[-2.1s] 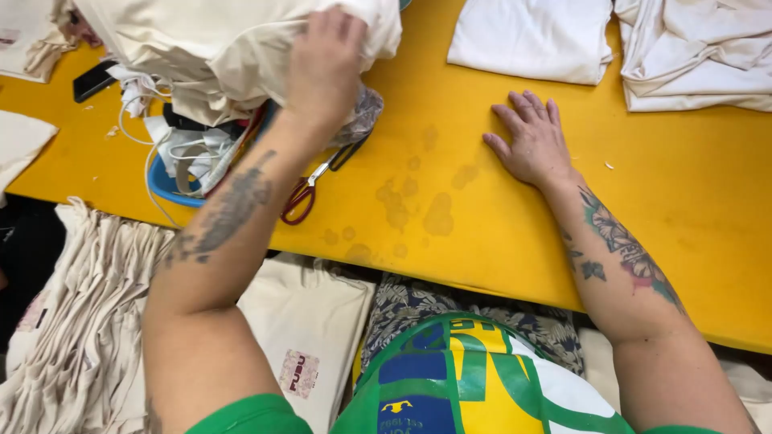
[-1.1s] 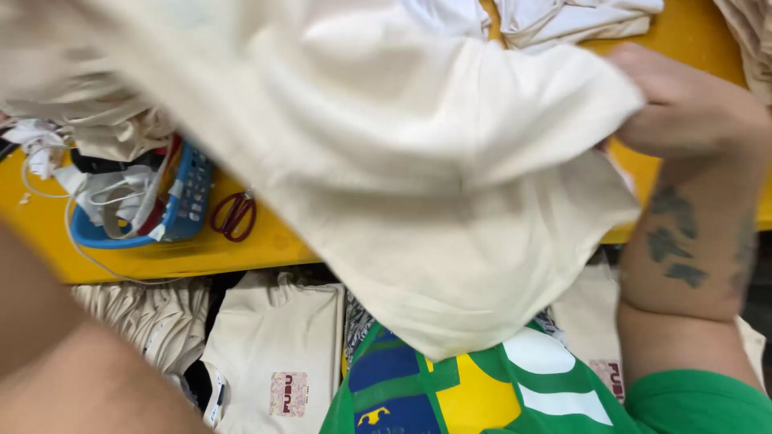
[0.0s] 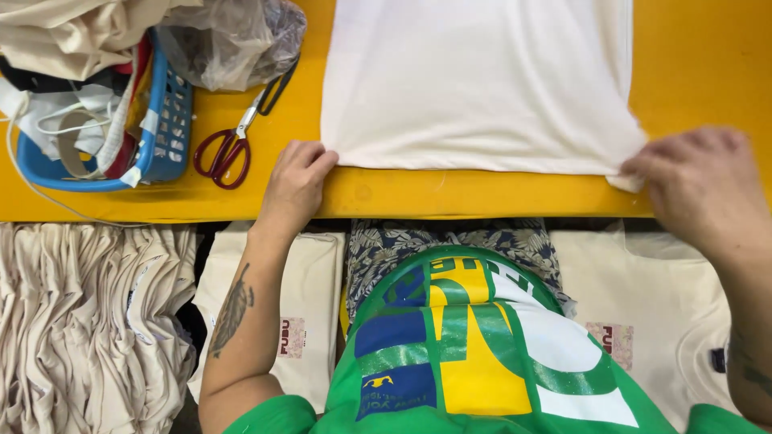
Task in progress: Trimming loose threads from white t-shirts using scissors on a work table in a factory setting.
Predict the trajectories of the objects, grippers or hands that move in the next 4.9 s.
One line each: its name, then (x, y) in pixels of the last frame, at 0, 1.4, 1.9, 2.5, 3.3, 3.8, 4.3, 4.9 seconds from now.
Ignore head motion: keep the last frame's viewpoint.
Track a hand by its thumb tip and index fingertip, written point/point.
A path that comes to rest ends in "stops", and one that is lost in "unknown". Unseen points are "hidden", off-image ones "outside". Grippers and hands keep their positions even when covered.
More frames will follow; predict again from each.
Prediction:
cream FUBU t-shirt: (480, 54) (493, 86) (492, 68) (486, 48) (484, 52) (481, 55) (479, 58) (487, 56)
left hand: (319, 162)/(333, 155) (306, 177)/(312, 171) (318, 156)/(329, 154) (315, 100)/(310, 87) (367, 109)/(380, 107) (283, 216)/(286, 222) (320, 108)/(324, 98) (333, 101)/(339, 105)

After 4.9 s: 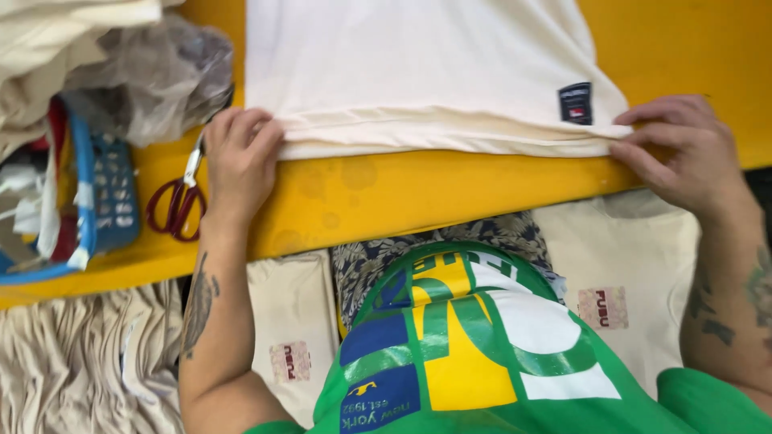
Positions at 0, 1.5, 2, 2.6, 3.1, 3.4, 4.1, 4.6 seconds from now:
cream FUBU t-shirt: (422, 54) (429, 43) (431, 45) (446, 79) (411, 112) (403, 125) (394, 123) (388, 123)
left hand: (269, 133)/(276, 136) (288, 129)/(283, 115) (289, 124)/(280, 95) (188, 208)/(179, 190) (302, 204)/(308, 179) (470, 139)/(460, 85) (387, 98)/(387, 74) (383, 91)/(378, 75)
right hand: (611, 146)/(621, 143) (659, 40)/(657, 38) (656, 47)/(630, 27) (705, 205)/(698, 209) (655, 1)/outside outside (505, 11)/(509, 20) (510, 53)/(485, 51)

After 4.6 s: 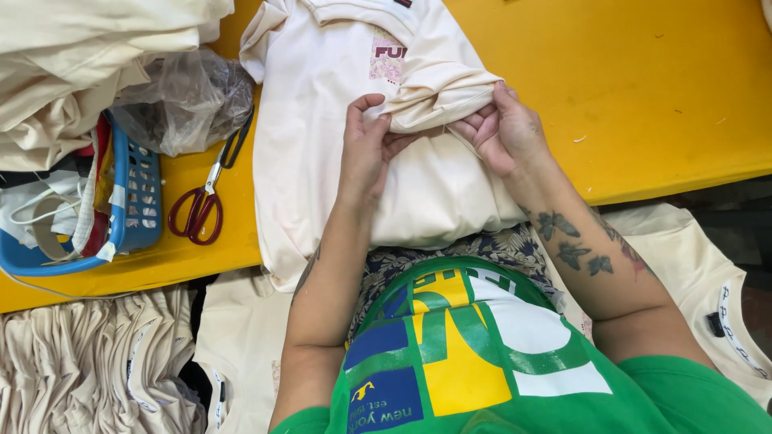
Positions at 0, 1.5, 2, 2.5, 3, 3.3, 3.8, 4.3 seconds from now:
cream FUBU t-shirt: (392, 145) (377, 149) (377, 141) (383, 139) stops
red-handled scissors: (206, 193) (230, 189) (358, 170) (388, 141) (380, 149) (387, 145) (391, 142) (379, 147)
left hand: (388, 116)/(383, 102) (246, 221)/(227, 213) (338, 177)/(342, 150) (361, 154)/(369, 127) (353, 164)/(360, 131) (357, 159)/(364, 127) (361, 160)/(369, 130) (356, 172)/(360, 132)
right hand: (499, 84)/(478, 83) (455, 128)/(468, 90) (457, 126)/(465, 91) (454, 127)/(462, 92) stops

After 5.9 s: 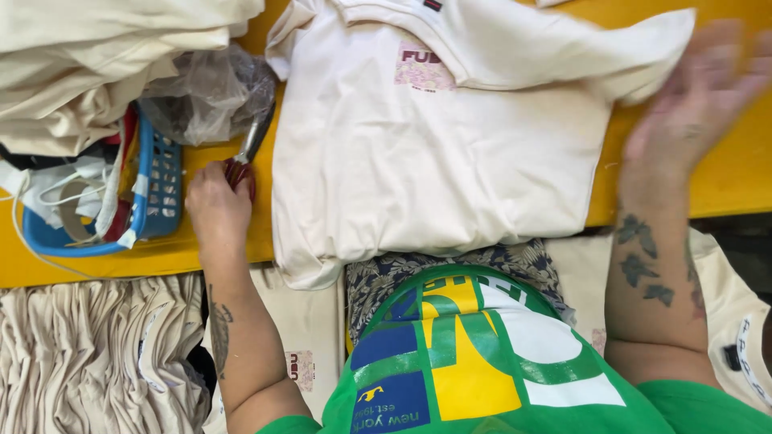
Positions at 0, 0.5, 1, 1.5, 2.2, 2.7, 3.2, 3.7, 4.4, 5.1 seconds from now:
cream FUBU t-shirt: (434, 139) (449, 129) (444, 140) (436, 139) (447, 140) (446, 137) (448, 138) (450, 137) (458, 137) (456, 140)
red-handled scissors: (241, 163) (226, 163) (226, 163) (226, 163) (226, 163) (226, 163) (226, 163) (228, 165) (329, 131) (323, 132)
left hand: (244, 173)/(229, 164) (293, 28)/(270, 7) (384, 125)/(378, 115) (381, 102)/(381, 103) (328, 98)/(317, 84) (337, 117)/(329, 110) (360, 108)/(361, 101) (215, 199)/(204, 185) (308, 132)/(304, 112) (304, 146)/(302, 111)
right hand: (688, 61)/(742, 42) (398, 125)/(393, 98) (405, 115)/(409, 66) (378, 104)/(390, 83) (419, 65)/(419, 66) (398, 90)/(393, 78) (385, 105)/(377, 85) (384, 105)/(384, 79) (384, 110)/(383, 80) (393, 97)/(396, 73)

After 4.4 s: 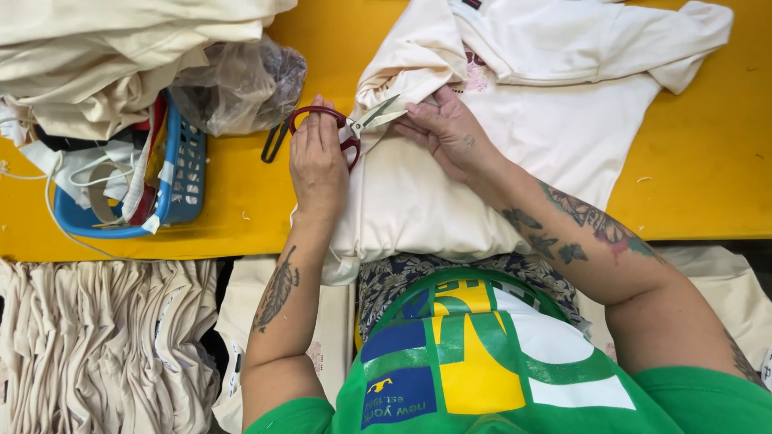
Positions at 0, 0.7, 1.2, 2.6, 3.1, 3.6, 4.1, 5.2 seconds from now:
cream FUBU t-shirt: (482, 139) (480, 141) (478, 140) (473, 137) (475, 137) (473, 138) (470, 129) (456, 132)
red-handled scissors: (351, 127) (346, 127) (353, 117) (360, 118) (346, 116) (254, 139) (251, 153) (251, 153)
left hand: (330, 127)/(328, 106) (325, 140)/(325, 105) (334, 127)/(332, 100) (343, 148)/(349, 117) (335, 141)/(335, 124) (256, 146)/(244, 129) (310, 5)/outside (494, 94)/(493, 102)
right hand: (408, 108)/(409, 77) (418, 95)/(423, 70) (419, 93)/(426, 69) (418, 80)/(423, 48) (418, 82)/(423, 42) (444, 86)/(472, 44) (476, 64)/(513, 61) (547, 23)/(548, 29)

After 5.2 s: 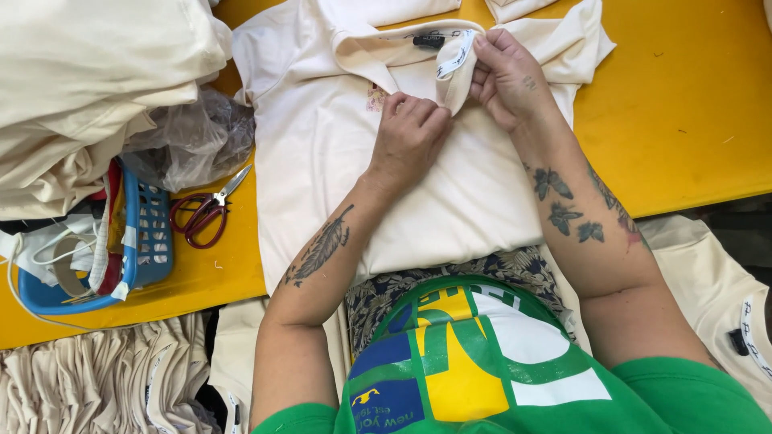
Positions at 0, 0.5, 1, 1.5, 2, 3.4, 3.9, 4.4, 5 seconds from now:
cream FUBU t-shirt: (410, 151) (402, 154) (416, 147) (423, 153) (423, 149) (438, 306) (368, 218) (458, 51) (447, 134)
left hand: (438, 110)/(439, 117) (345, 55)/(341, 49) (360, 57)/(349, 47) (325, 49)/(318, 40) (335, 52)/(308, 5) (118, 335)/(84, 318) outside (126, 111)/(133, 105) (416, 122)/(413, 95)
right hand: (475, 37)/(478, 43) (498, 18)/(501, 11) outside (504, 36)/(511, 27) (527, 11)/outside (746, 195)/(704, 181) unknown

